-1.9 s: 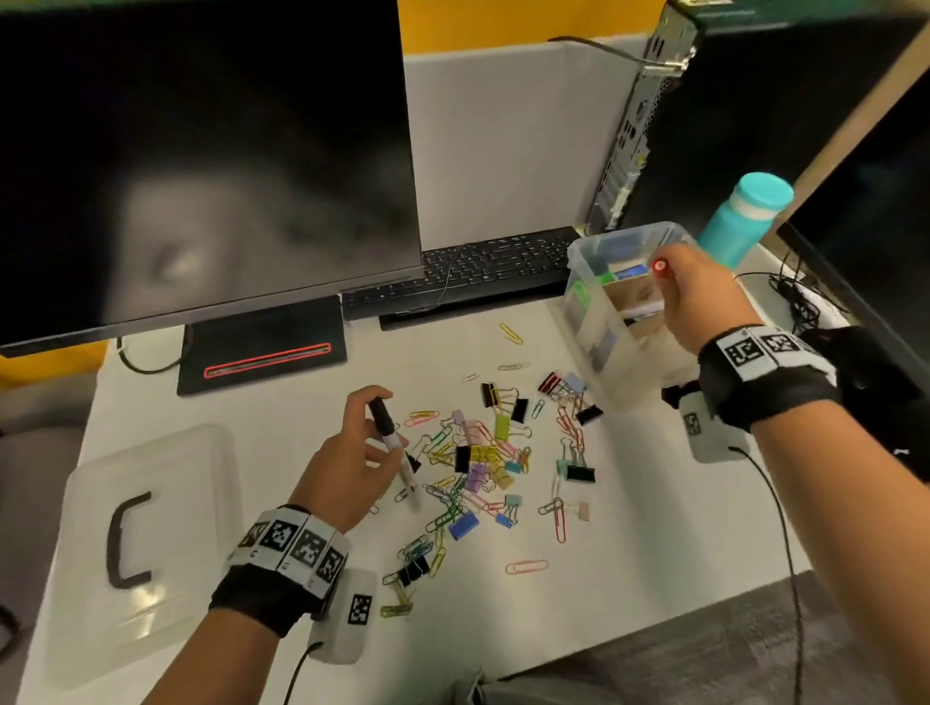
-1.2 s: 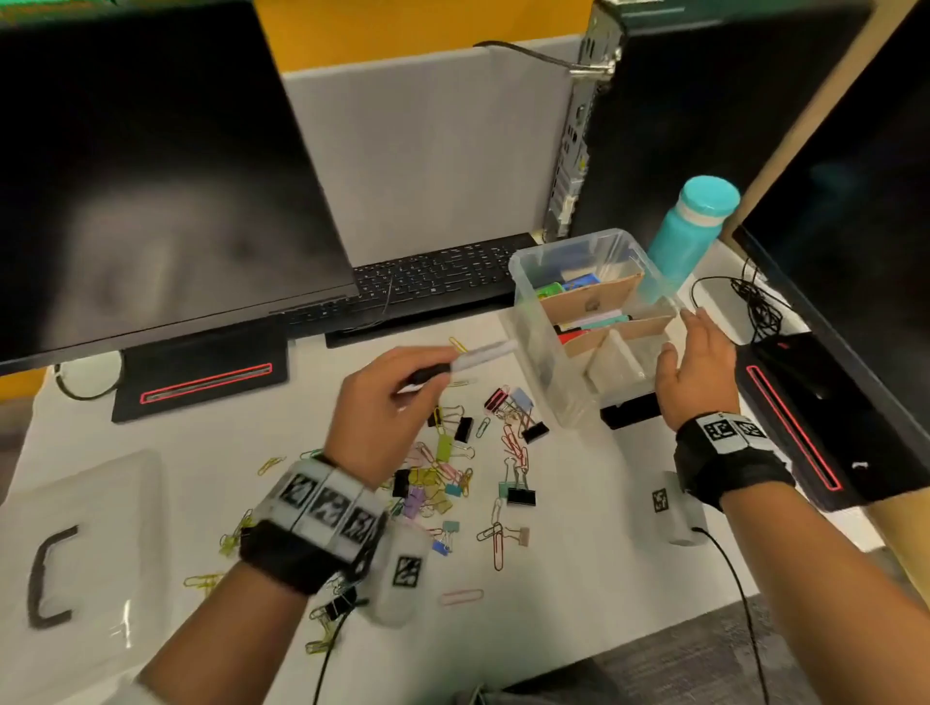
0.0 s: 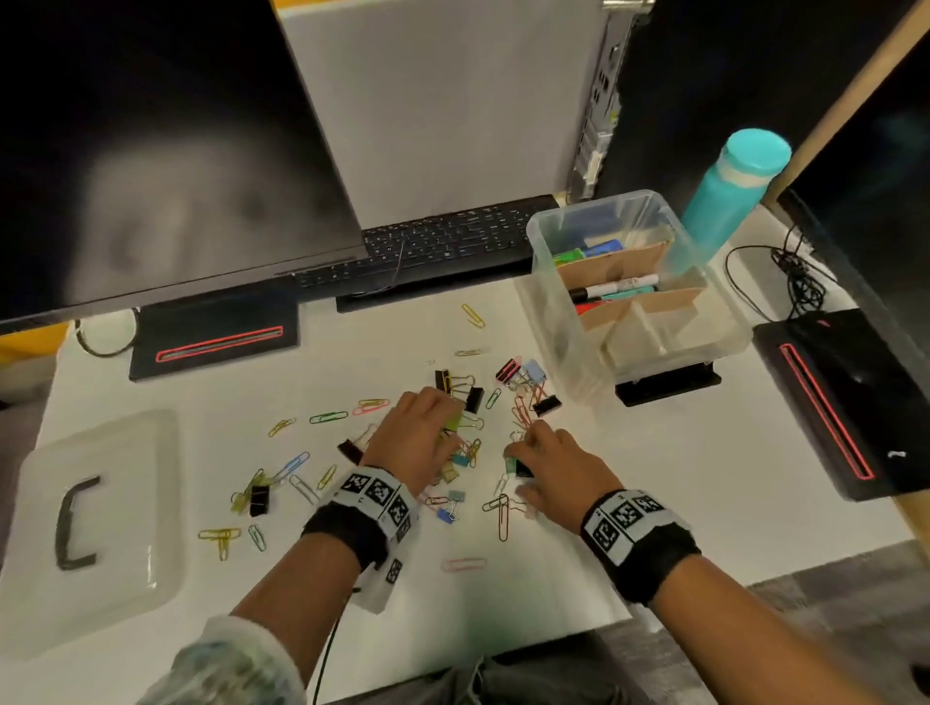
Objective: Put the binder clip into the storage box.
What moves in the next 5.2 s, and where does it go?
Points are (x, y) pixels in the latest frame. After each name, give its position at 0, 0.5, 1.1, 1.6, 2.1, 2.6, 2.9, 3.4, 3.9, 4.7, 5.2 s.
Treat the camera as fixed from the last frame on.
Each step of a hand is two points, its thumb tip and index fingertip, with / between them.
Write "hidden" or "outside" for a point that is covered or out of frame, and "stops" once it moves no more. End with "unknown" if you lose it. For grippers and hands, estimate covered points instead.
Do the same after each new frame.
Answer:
black binder clip: (546, 406) (546, 406) (546, 406) (546, 406) (547, 405) (546, 417) (653, 316) (601, 355) hidden hidden hidden
black and gold binder clip: (443, 381) (443, 381) (443, 381) (431, 386) (416, 380) (400, 373) (427, 392) (470, 398) hidden hidden hidden
black binder clip: (474, 398) (474, 398) (474, 398) (474, 398) (474, 398) (474, 398) (474, 398) hidden hidden (476, 399) (418, 389)
pale blue binder clip: (533, 371) (533, 371) (533, 371) (533, 371) (533, 371) (533, 371) (533, 371) (533, 371) hidden hidden (525, 388)
left hand: (455, 436)/(461, 405) (439, 432)/(450, 408) (400, 387)/(413, 370) (429, 393)/(429, 373) (387, 429)/(398, 394) (409, 380)/(412, 360) (431, 404)/(437, 380) (473, 415)/(483, 383) (619, 336)/(621, 312) (481, 407)/(486, 368) (426, 399)/(423, 365)
right hand: (518, 484)/(510, 453) (518, 481)/(521, 459) (553, 421)/(553, 407) (560, 425)/(543, 421) (536, 408)/(569, 405) (530, 421)/(560, 413) (640, 325)/(667, 311) (654, 290)/(647, 289) (702, 322)/(716, 282) (524, 397)/(518, 375) (524, 392)/(522, 382)

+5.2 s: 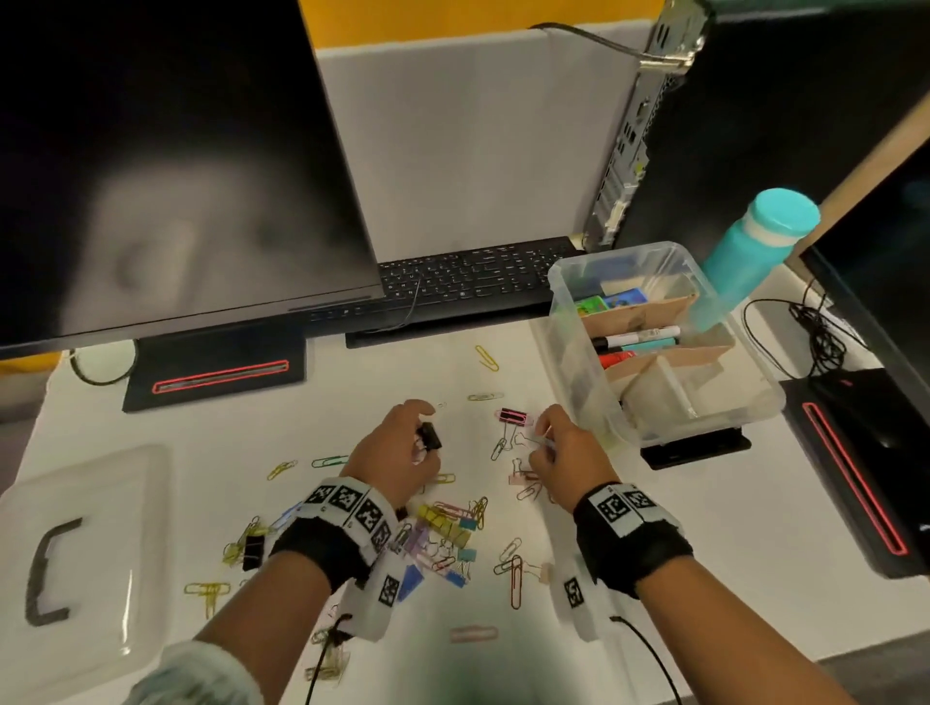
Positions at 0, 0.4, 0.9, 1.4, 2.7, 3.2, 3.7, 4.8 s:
red striped binder clip: (511, 417) (512, 417) (489, 432) (543, 439) hidden hidden hidden hidden
left hand: (437, 449)/(436, 412) (333, 451)/(343, 449) (417, 450)/(417, 432) (432, 438)/(438, 433) (652, 389)/(662, 373) (660, 403)/(667, 380) (452, 515)/(464, 501) (366, 468)/(351, 471)
right hand: (541, 445)/(539, 434) (497, 433)/(531, 426) (496, 438)/(508, 441) (544, 447)/(553, 465) (718, 389)/(734, 357) (723, 390)/(724, 361) (539, 583)/(536, 552) (452, 563)/(466, 526)

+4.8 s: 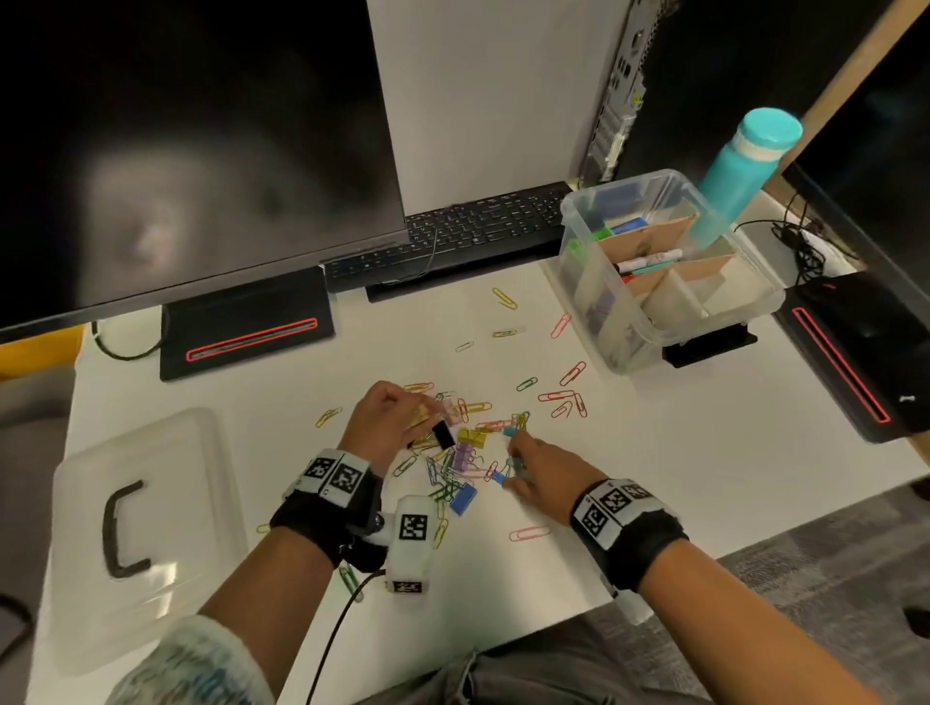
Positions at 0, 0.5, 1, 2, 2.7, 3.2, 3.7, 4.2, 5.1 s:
purple binder clip: (462, 456) (462, 456) (442, 448) (403, 432) (448, 433) (505, 403) (588, 362) (673, 320) hidden
yellow binder clip: (472, 436) (469, 444) (465, 451) (418, 411) (462, 411) (518, 379) (697, 303) (665, 310) hidden
small teal binder clip: hidden (552, 451) (545, 444) (532, 431) (677, 307) hidden hidden hidden hidden
left hand: (416, 398)/(406, 399) (480, 459)/(475, 435) (451, 446)/(456, 439) (389, 417)/(402, 417) (436, 414)/(450, 416) (490, 381)/(503, 384) (677, 286)/(688, 268) (583, 303)/(593, 301) (445, 531)/(459, 519)
right hand: (503, 477)/(509, 446) (547, 438)/(537, 434) (508, 430)/(513, 415) (520, 434)/(537, 420) (658, 308)/(683, 289) (697, 273)/(686, 261) (741, 291)/(746, 264) (738, 293)/(756, 259) (505, 464)/(497, 459)

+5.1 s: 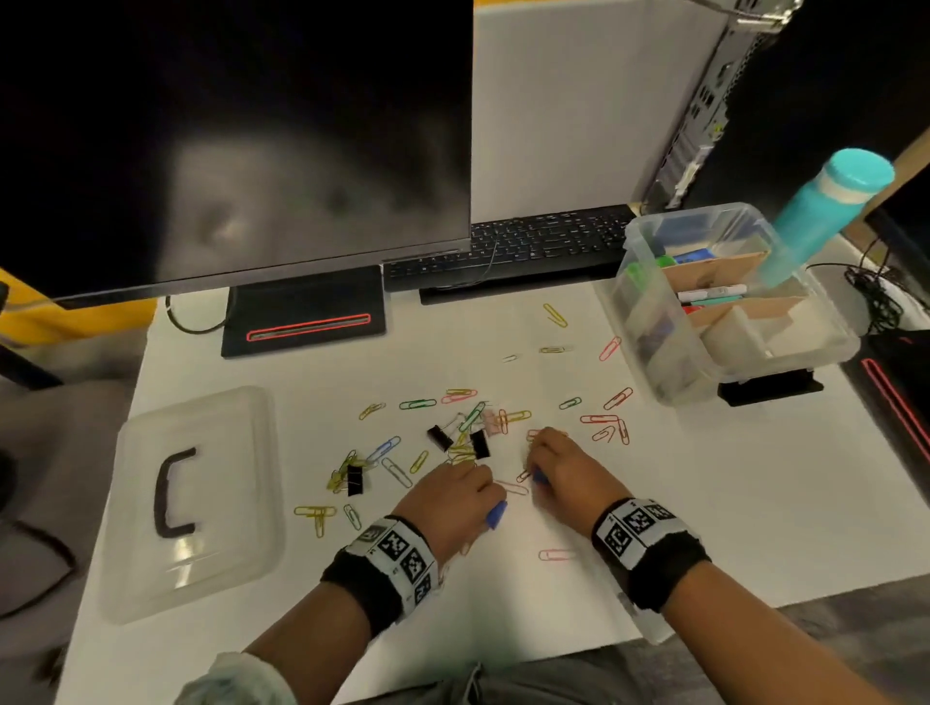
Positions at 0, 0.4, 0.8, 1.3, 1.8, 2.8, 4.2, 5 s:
large blue binder clip: (496, 513) (480, 498) (464, 485) (410, 426) hidden hidden hidden hidden
black binder clip: (480, 443) (480, 443) (484, 446) (523, 441) (526, 444) (524, 405) hidden hidden
black binder clip: (355, 480) (355, 480) (355, 480) (355, 480) (355, 480) (355, 480) (340, 452) (305, 439)
black binder clip: (446, 546) (446, 546) (446, 546) (446, 546) (446, 546) (446, 546) (448, 537) (483, 467)
left hand: (474, 539)/(490, 529) (479, 513)/(490, 476) (473, 494)/(470, 467) (415, 424)/(429, 417) (446, 441)/(432, 419) (365, 432)/(351, 453) (349, 456)/(340, 451) (301, 442)/(325, 423)
right hand: (540, 480)/(532, 475) (508, 452)/(499, 439) (482, 457)/(482, 432) (530, 454)/(525, 429) (519, 443)/(527, 431) (486, 409)/(516, 414) (438, 547)/(441, 518) (506, 454)/(486, 447)

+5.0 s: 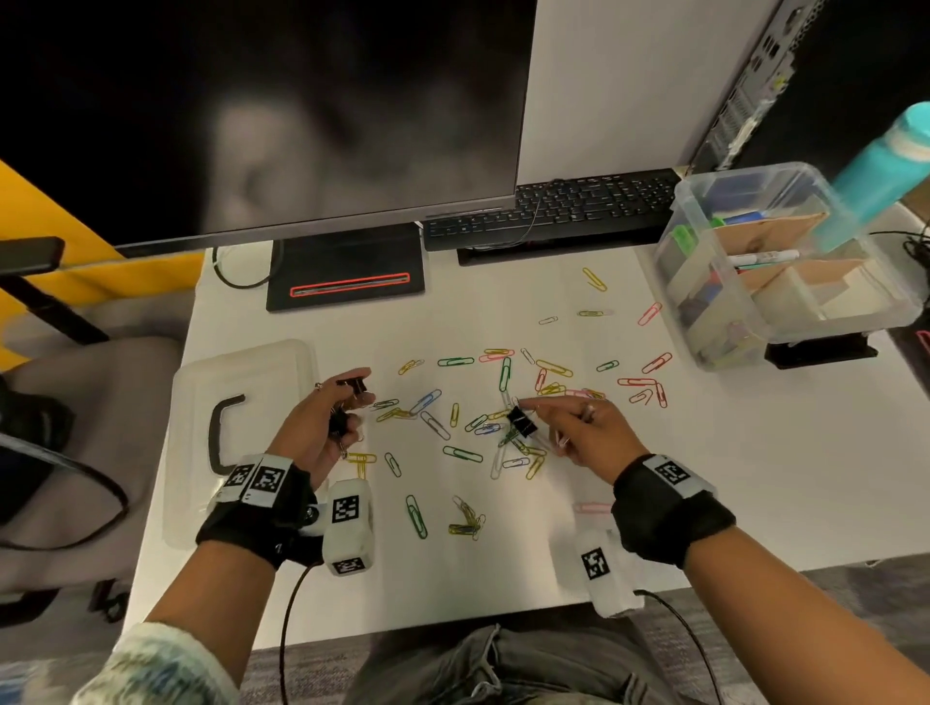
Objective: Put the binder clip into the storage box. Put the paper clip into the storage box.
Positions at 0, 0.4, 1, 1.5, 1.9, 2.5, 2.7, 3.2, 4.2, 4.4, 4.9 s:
black binder clip: (352, 387) (350, 400) (348, 417) (460, 409) (550, 409) hidden hidden hidden hidden hidden hidden
black binder clip: (522, 422) (550, 408) (555, 401) (770, 294) hidden hidden hidden hidden hidden hidden hidden
left hand: (348, 389)/(370, 373) (348, 395)/(346, 418) (368, 430)/(347, 431) (480, 425)/(479, 409) (566, 423)/(566, 405) (797, 295)/(794, 281) (787, 300)/(783, 281) (704, 271)/(686, 260) (502, 472)/(482, 450) (437, 456)/(424, 438) (430, 427)/(441, 416)
right hand: (546, 409)/(526, 401) (568, 404)/(550, 398) (583, 393)/(569, 409) (799, 276)/(801, 288) (781, 272)/(779, 278) (860, 303)/(890, 268) (865, 301)/(889, 267) (850, 300)/(891, 253) (568, 444)/(578, 447) (581, 480)/(614, 476) (552, 415)/(561, 423)

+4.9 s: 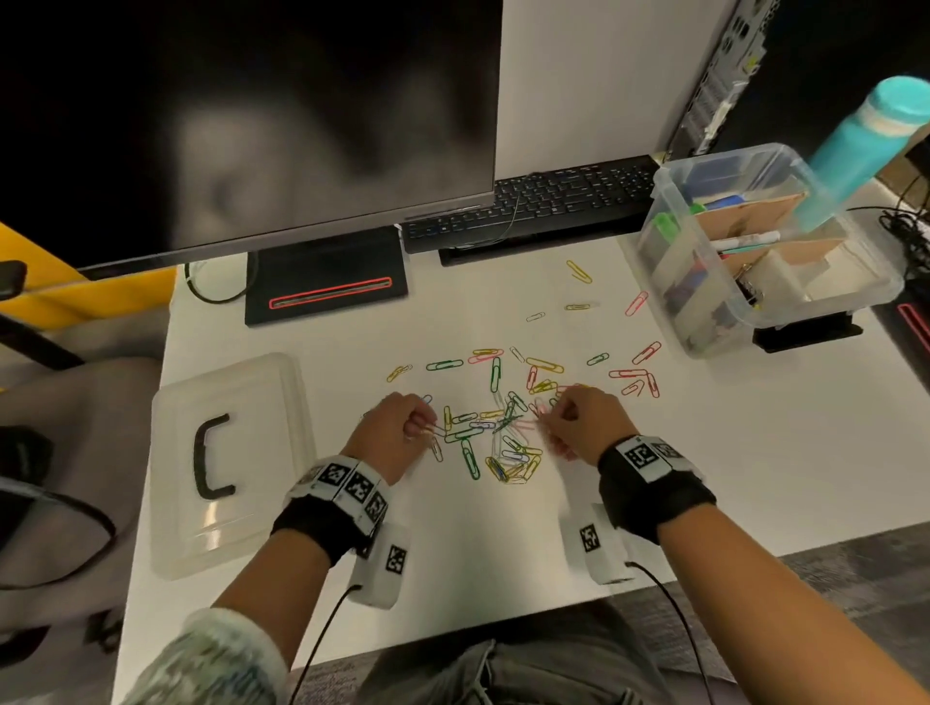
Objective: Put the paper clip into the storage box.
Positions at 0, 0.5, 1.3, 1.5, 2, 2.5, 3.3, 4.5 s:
bunch of colored paper clips: (538, 395) (538, 395) (554, 402) (549, 384) (563, 371) (568, 370) (536, 390) (556, 389)
bunch of colored paper clips: (477, 429) (477, 429) (474, 426) (506, 405) (526, 367) (530, 358) (502, 389) (538, 378)
left hand: (422, 434)/(433, 422) (326, 487)/(340, 465) (440, 407)/(400, 375) (495, 425)/(468, 381) (464, 382)/(442, 347) (481, 365)/(483, 321) (486, 463)/(461, 397) (497, 398)/(499, 389)
right hand: (546, 413)/(555, 421) (610, 406)/(646, 370) (590, 372)/(634, 348) (554, 400)/(574, 368) (568, 362)/(588, 325) (541, 323)/(548, 292) (533, 416)/(526, 382) (565, 397)/(543, 390)

